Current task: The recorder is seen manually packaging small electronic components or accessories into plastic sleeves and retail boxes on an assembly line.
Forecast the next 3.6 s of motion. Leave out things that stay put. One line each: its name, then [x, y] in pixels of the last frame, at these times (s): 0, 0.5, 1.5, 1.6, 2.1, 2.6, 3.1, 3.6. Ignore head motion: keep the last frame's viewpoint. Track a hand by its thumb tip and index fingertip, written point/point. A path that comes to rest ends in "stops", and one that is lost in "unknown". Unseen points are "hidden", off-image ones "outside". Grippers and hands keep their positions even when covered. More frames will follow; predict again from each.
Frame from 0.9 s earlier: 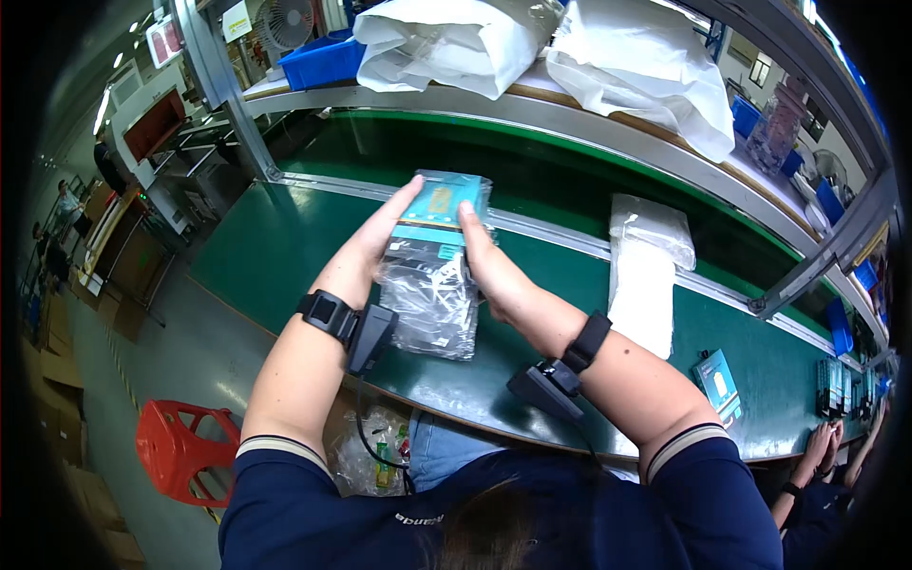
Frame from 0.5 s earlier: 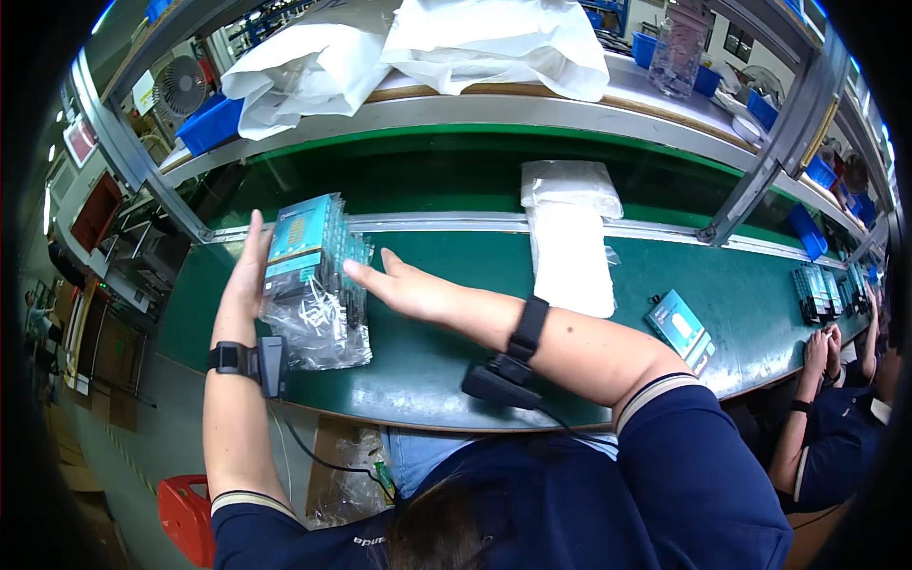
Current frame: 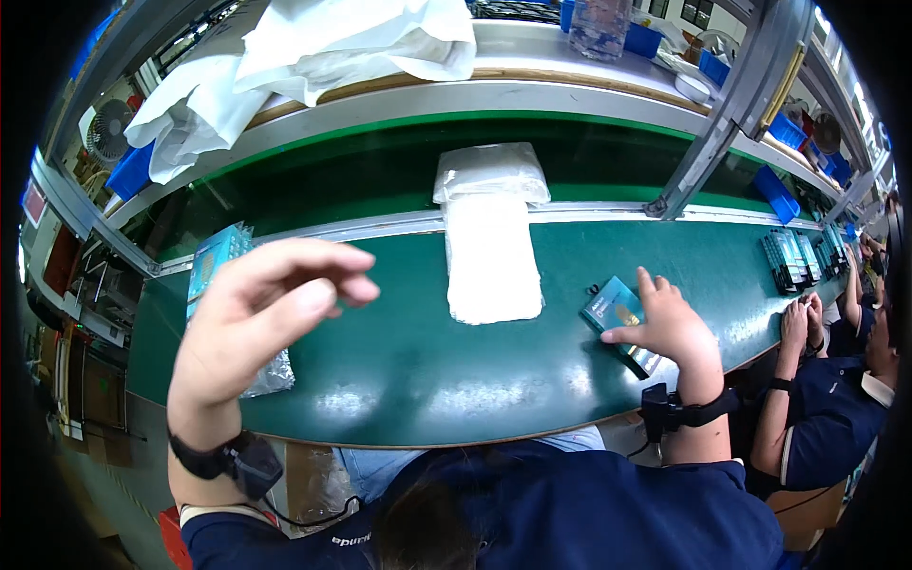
teal retail box: [624, 325] [612, 332] [494, 320] [497, 305] [513, 306] [492, 330] [468, 222] [511, 309]
clear plastic sleeve: hidden [482, 171] [457, 296] [460, 295] [463, 285] [475, 280] [479, 250] [498, 318]
left hand: [312, 293]/[347, 263] [449, 187]/[430, 179] [459, 270]/[465, 263] [455, 267]/[461, 259] [445, 269]/[447, 264] [450, 275]/[460, 274] [475, 288]/[495, 270] [436, 320]/[463, 308]
right hand: [603, 338]/[640, 268] [592, 357]/[623, 291] [503, 290]/[488, 266] [504, 280]/[486, 261] [516, 283]/[500, 255] [508, 300]/[516, 315] [529, 284]/[523, 230] [438, 388]/[409, 357]

